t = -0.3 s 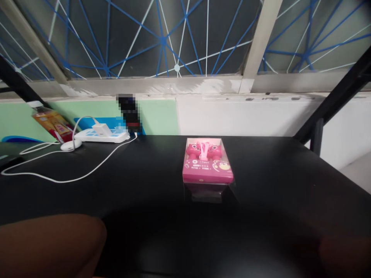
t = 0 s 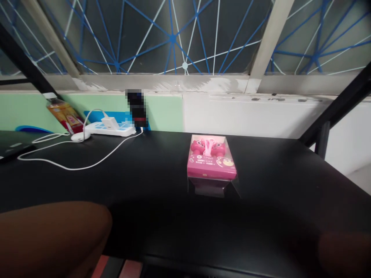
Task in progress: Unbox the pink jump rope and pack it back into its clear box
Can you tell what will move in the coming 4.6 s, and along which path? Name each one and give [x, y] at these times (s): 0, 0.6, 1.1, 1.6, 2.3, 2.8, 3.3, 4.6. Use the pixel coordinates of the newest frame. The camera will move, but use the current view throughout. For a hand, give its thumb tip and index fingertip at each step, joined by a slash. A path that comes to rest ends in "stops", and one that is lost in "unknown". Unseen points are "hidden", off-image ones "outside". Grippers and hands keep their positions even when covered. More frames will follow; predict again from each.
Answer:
pink jump rope: [208, 148] [208, 148] [208, 148] [205, 149] [205, 155] [205, 155] [205, 167] [207, 187]
clear plastic box: [211, 158] [211, 158] [208, 157] [206, 157] [208, 156] [208, 154] [206, 147] [205, 144]
pink cardboard insert: [211, 161] [211, 161] [208, 161] [207, 160] [208, 168] [205, 176] [205, 191] [208, 222]

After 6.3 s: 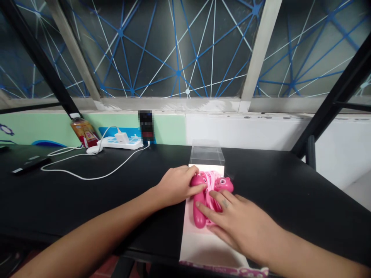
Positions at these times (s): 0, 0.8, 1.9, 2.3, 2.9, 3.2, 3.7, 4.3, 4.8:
pink jump rope: [210, 196] [210, 180] [208, 166] [208, 162] stops
clear plastic box: [207, 155] [209, 156] [209, 164] [210, 166] stops
pink cardboard insert: [210, 222] [213, 198] [209, 177] [210, 174] [209, 170] stops
left hand: [204, 186]/[197, 177] [192, 168]/[202, 162] [195, 174]/[202, 169] [197, 189]/[201, 171] [192, 180]/[196, 171] [193, 176]/[195, 170] [194, 177]/[195, 172] [197, 182]/[195, 175] [196, 179]/[194, 175]
right hand: [210, 225]/[197, 206] [213, 197]/[202, 185] [225, 202]/[211, 191] [225, 180]/[223, 163] [230, 184]/[222, 171] [227, 181]/[223, 171] [222, 193]/[220, 186] [225, 182]/[217, 176] [226, 181]/[218, 180]

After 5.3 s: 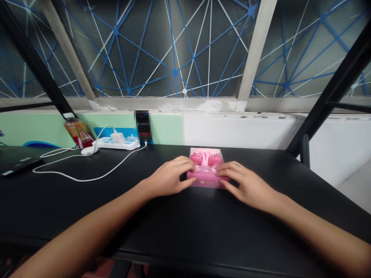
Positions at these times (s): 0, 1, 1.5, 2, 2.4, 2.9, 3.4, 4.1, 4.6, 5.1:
pink jump rope: [205, 160] [205, 161] [205, 161] [204, 168] [205, 163] [212, 188] [208, 190] [205, 193] [207, 198] [209, 196]
clear plastic box: [206, 167] [207, 168] [207, 168] [206, 167] [207, 161] [206, 151] stops
pink cardboard insert: [206, 171] [207, 171] [207, 172] [206, 182] [207, 180] [214, 212] [210, 214] stops
left hand: [195, 180]/[198, 174] [190, 179]/[199, 173] [192, 177]/[199, 173] [194, 177]/[199, 172] [196, 169]/[199, 166] [194, 157]/[197, 151] [194, 183]/[194, 172] [191, 181]/[190, 176] [196, 187]/[194, 180] [199, 186]/[195, 177]
right hand: [224, 181]/[215, 177] [227, 183]/[216, 177] [225, 178]/[217, 174] [224, 200]/[211, 178] [220, 209]/[204, 202] outside [223, 188]/[214, 172] [220, 182]/[216, 175] [220, 188]/[215, 181] [220, 185]/[214, 176]

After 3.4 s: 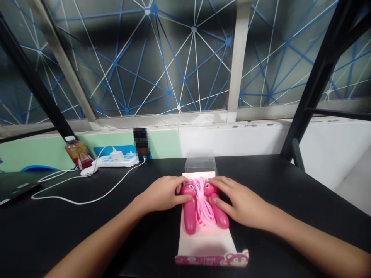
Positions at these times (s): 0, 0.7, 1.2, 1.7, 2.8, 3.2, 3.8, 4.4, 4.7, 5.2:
pink jump rope: [203, 202] [201, 206] [203, 211] [205, 209] [203, 197] [202, 204] [200, 209] [202, 207] [204, 193] [204, 189]
clear plastic box: [201, 163] [201, 163] [201, 163] [201, 163] [200, 167] [201, 167] [199, 169] [200, 170] [202, 173] [203, 175]
pink cardboard insert: [206, 222] [206, 222] [206, 222] [206, 222] [203, 215] [202, 223] [202, 230] [201, 231] [204, 213] [202, 214]
left hand: [191, 197]/[190, 186] [187, 195]/[187, 190] [193, 201]/[191, 194] [195, 200]/[192, 191] [183, 178]/[187, 175] [185, 178]/[192, 166] [184, 183]/[193, 174] [187, 183]/[194, 178] [186, 187]/[196, 182] [188, 186]/[197, 178]
right hand: [216, 199]/[208, 185] [214, 194]/[210, 188] [214, 200]/[210, 193] [214, 197]/[209, 188] [211, 216]/[196, 208] [210, 230]/[195, 221] [211, 234]/[196, 226] [202, 246]/[192, 226] [202, 212]/[196, 199] outside/[192, 247]

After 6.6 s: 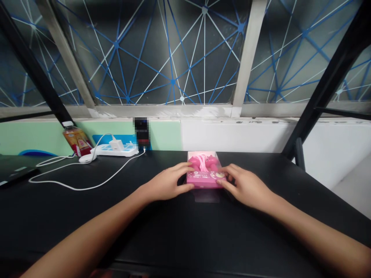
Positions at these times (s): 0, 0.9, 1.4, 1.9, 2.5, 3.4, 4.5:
left hand: [192, 186]/[198, 170] [190, 179]/[194, 173] [191, 180]/[193, 174] [191, 179]/[193, 172] [194, 182]/[194, 177] [187, 181]/[196, 176] [190, 177]/[196, 177]
right hand: [221, 180]/[217, 171] [220, 183]/[215, 176] [217, 198]/[213, 188] [219, 202]/[215, 189] [220, 182]/[213, 180] [222, 185]/[211, 177] [221, 185]/[214, 177]

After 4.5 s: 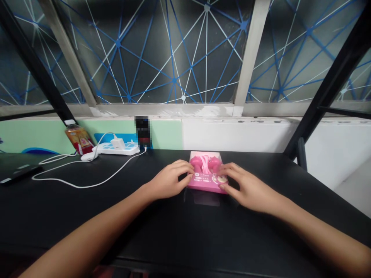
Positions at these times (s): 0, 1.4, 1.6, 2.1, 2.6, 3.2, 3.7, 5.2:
pink jump rope: [206, 165] [207, 195] [208, 195] [210, 198] [211, 200] [211, 201] [211, 202] [210, 196]
clear plastic box: [207, 171] [209, 158] [207, 157] stops
pink cardboard insert: [208, 175] [212, 215] [212, 215] [212, 215] [212, 215] [212, 215] [212, 215] [214, 217]
left hand: [192, 176]/[198, 176] [194, 172]/[197, 161] [193, 171]/[193, 164] [199, 194]/[198, 186] [200, 192]/[198, 183] [197, 192]/[199, 184] [196, 193]/[196, 185] [190, 172]/[197, 163]
right hand: [223, 185]/[216, 176] [233, 230]/[220, 226] [225, 188]/[219, 183] [222, 190]/[216, 181] [223, 191]/[217, 181] [223, 192]/[217, 182] [221, 192]/[217, 186] [211, 224]/[198, 208]

